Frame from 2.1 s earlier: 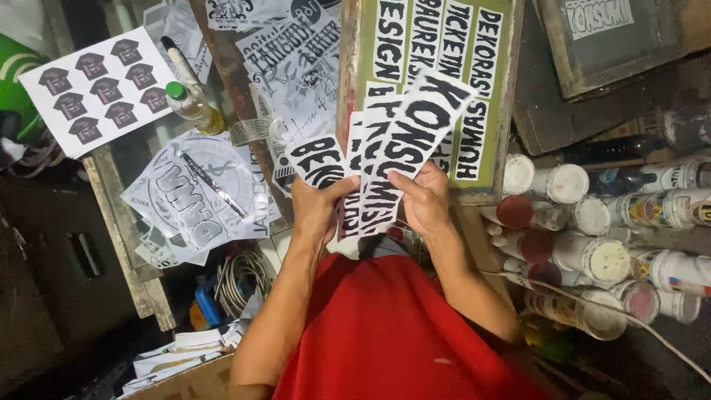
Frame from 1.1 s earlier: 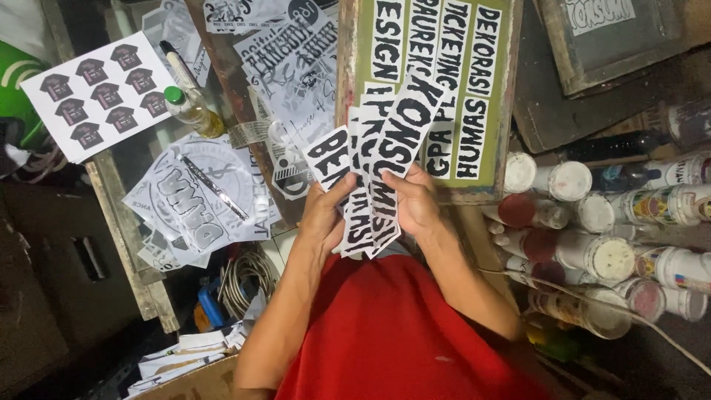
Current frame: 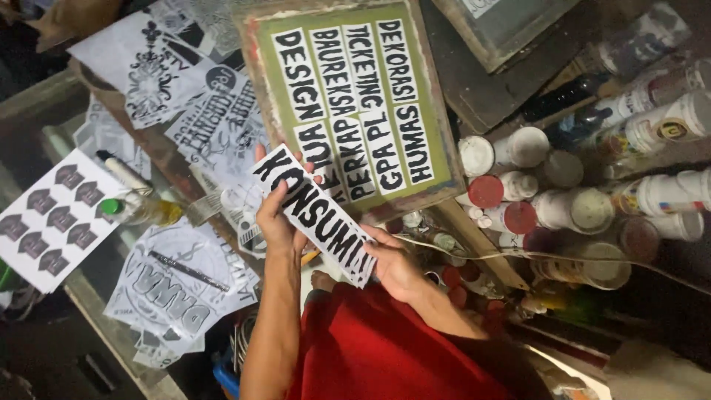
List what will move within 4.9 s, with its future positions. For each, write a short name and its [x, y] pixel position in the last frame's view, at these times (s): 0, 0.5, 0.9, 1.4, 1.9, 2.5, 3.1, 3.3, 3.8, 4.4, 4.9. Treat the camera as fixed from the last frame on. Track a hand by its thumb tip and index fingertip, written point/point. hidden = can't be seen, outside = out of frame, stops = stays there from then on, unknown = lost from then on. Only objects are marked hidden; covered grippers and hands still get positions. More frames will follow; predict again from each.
stack of lettered paper strips (KONSUMI on top): [315, 216] [365, 171] [516, 30] [519, 13] [510, 20] stops
wooden screen frame with green mesh: [350, 109] [350, 109] [348, 105] [342, 104] [337, 121] [345, 131] [346, 121] [350, 117] [337, 107] [344, 113] [344, 113]
plastic oil bottle with green cap: [142, 210] [142, 210] [142, 210] [142, 210] [142, 210] [142, 210] [142, 210] [142, 210] [142, 210] [143, 207] [234, 143]
left hand: [287, 177]/[273, 147] [331, 129]/[328, 119] [300, 129]/[293, 115] [284, 134]/[269, 135] [274, 162]/[255, 164] [279, 171]/[275, 181] [276, 168]/[273, 178] [277, 177]/[271, 183] [263, 294]/[250, 297] outside [227, 366]/[221, 363]
right hand: [364, 244]/[357, 225] [393, 211]/[388, 203] [504, 58]/[508, 60] [506, 34]/[508, 33] [501, 41]/[498, 54] [439, 110]/[444, 124] [433, 96]/[449, 116] [438, 91]/[447, 99] [297, 177]/[300, 143] [134, 230]/[136, 190] [218, 162]/[209, 132]

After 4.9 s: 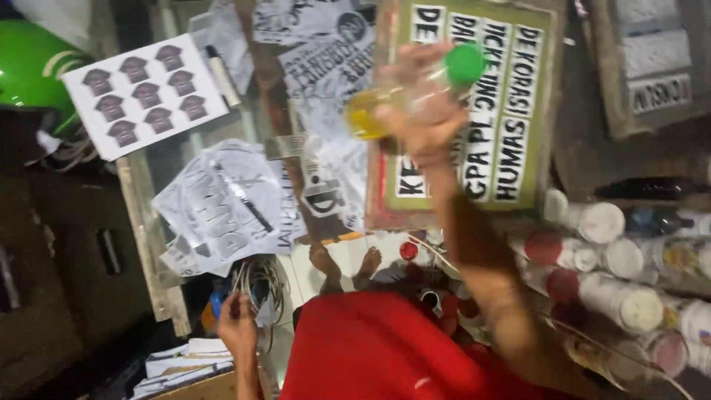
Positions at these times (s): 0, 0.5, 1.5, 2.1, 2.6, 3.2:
plastic oil bottle with green cap: [411, 96] [676, 111] [599, 61] outside outside [635, 26]
left hand: [245, 298]/[238, 293] [310, 305]/[306, 298] [282, 294]/[276, 289] [310, 288]/[305, 285] [312, 289]/[305, 286] [317, 289]/[311, 284]
right hand: [382, 107]/[397, 74] [638, 130]/[623, 85] [538, 65]/[531, 49] outside outside [599, 10]/[569, 10]

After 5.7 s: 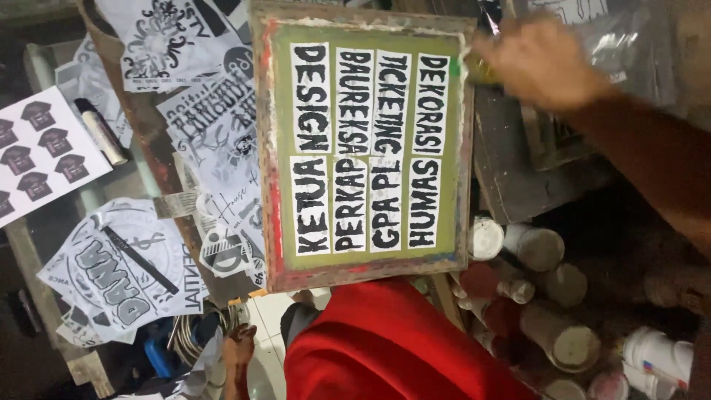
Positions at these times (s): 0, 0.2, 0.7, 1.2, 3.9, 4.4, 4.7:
plastic oil bottle with green cap: [561, 58] [568, 76] [587, 41] [580, 154] [401, 8] [493, 22] [533, 37]
left hand: [254, 326]/[250, 325] [252, 322]/[246, 321] [256, 326]/[251, 326] [255, 323]/[251, 321] [247, 377]/[252, 372] [245, 358]/[247, 350] [227, 334]/[227, 328]
right hand: [496, 60]/[486, 49] [502, 78]/[524, 80] [530, 56]/[520, 27] [493, 121]/[509, 119] [350, 33]/[338, 23] [442, 19]/outside [476, 20]/[465, 7]

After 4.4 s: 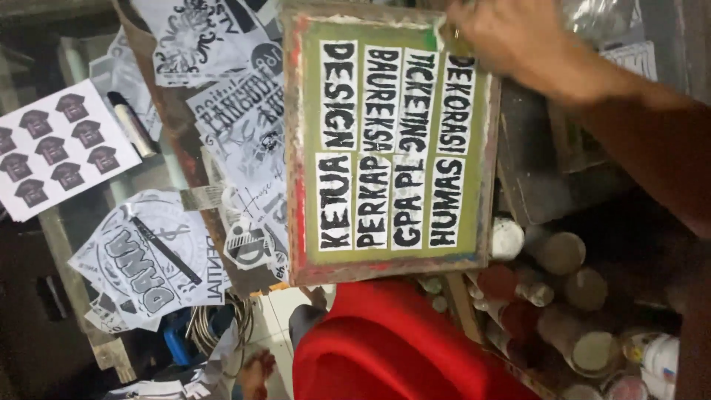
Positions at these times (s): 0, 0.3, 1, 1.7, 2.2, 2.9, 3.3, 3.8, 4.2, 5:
plastic oil bottle with green cap: [533, 22] [575, 38] [612, 158] [588, 216] [580, 197] [575, 106] [469, 145] [479, 178] [557, 195] [169, 187]
left hand: [261, 353]/[263, 344] [245, 328]/[244, 323] [253, 333]/[259, 327] [232, 375]/[235, 371] [229, 379]/[232, 377] [248, 364]/[251, 362] [255, 354]/[262, 344] [220, 372]/[225, 365] [212, 361]/[214, 358] [235, 387]/[244, 385]
right hand: [480, 19]/outside [515, 21]/[504, 7] [526, 128]/[527, 117] [520, 209]/[508, 174] [530, 188]/[507, 158] [533, 104]/[503, 85] [411, 160]/[396, 136] [413, 181]/[403, 158] [505, 197]/[494, 162] [152, 213]/[163, 162]

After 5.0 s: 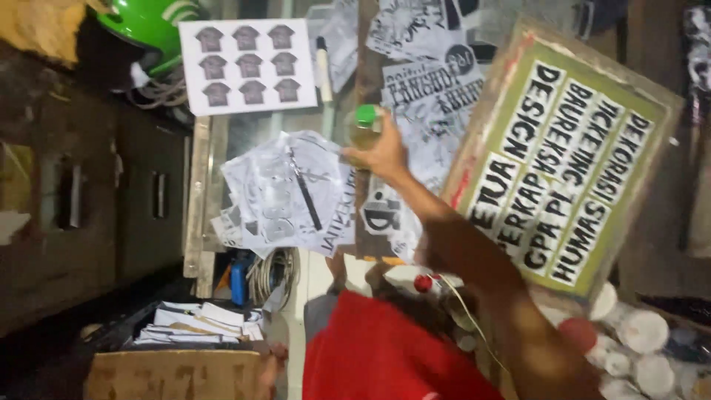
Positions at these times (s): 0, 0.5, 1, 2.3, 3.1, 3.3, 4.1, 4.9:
wooden screen frame with green mesh: [561, 178] [561, 178] [561, 178] [561, 178] [561, 178] [561, 178] [561, 178] [531, 187]
plastic oil bottle with green cap: [368, 136] [329, 120] stops
paper strip with black KETUA lettering: [494, 211] [494, 211] [494, 211] [481, 207] [472, 214] [463, 214] [471, 213] [463, 178]
left hand: [278, 344]/[284, 345] [261, 322]/[272, 328] [500, 269]/[496, 233] [504, 216]/[484, 184] [495, 236]/[484, 208] [496, 237]/[488, 209] [509, 203]/[491, 170] [442, 201]/[426, 177]
right hand: [345, 152]/[371, 113] [330, 165]/[370, 117] [501, 212]/[519, 187] [493, 266]/[489, 238] [493, 182]/[497, 173] [484, 203]/[484, 190] [493, 216]/[510, 184] [592, 234]/[577, 235]

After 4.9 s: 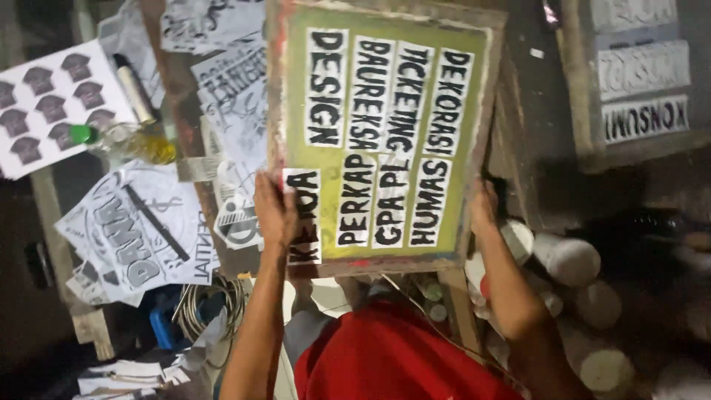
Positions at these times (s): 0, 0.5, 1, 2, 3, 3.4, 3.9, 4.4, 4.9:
wooden screen frame with green mesh: [380, 144] [400, 134] [401, 113] [397, 117] [397, 117] [397, 117] [397, 117] [402, 120] [402, 120]
paper strip with black KETUA lettering: [302, 217] [302, 217] [302, 217] [302, 217] [302, 217] [299, 158] [295, 155] [304, 138] [322, 142]
paper strip with black HUMAS lettering: [429, 202] [429, 202] [429, 202] [438, 187] [437, 186] [429, 188] stops
left hand: [295, 187]/[267, 166] [304, 134]/[282, 132] [300, 118]/[279, 101] [392, 174]/[383, 138] [373, 238]/[375, 208] [293, 203]/[269, 178] [277, 195]/[254, 175] [292, 175]/[271, 142] [315, 201]/[294, 179]
right hand: [472, 174]/[465, 178] [497, 175]/[493, 197] [490, 167]/[496, 181] [383, 221]/[387, 183] [403, 174]/[428, 147] [309, 121]/[314, 111] [311, 120]/[314, 110] [327, 101]/[321, 95] [298, 183]/[301, 142]

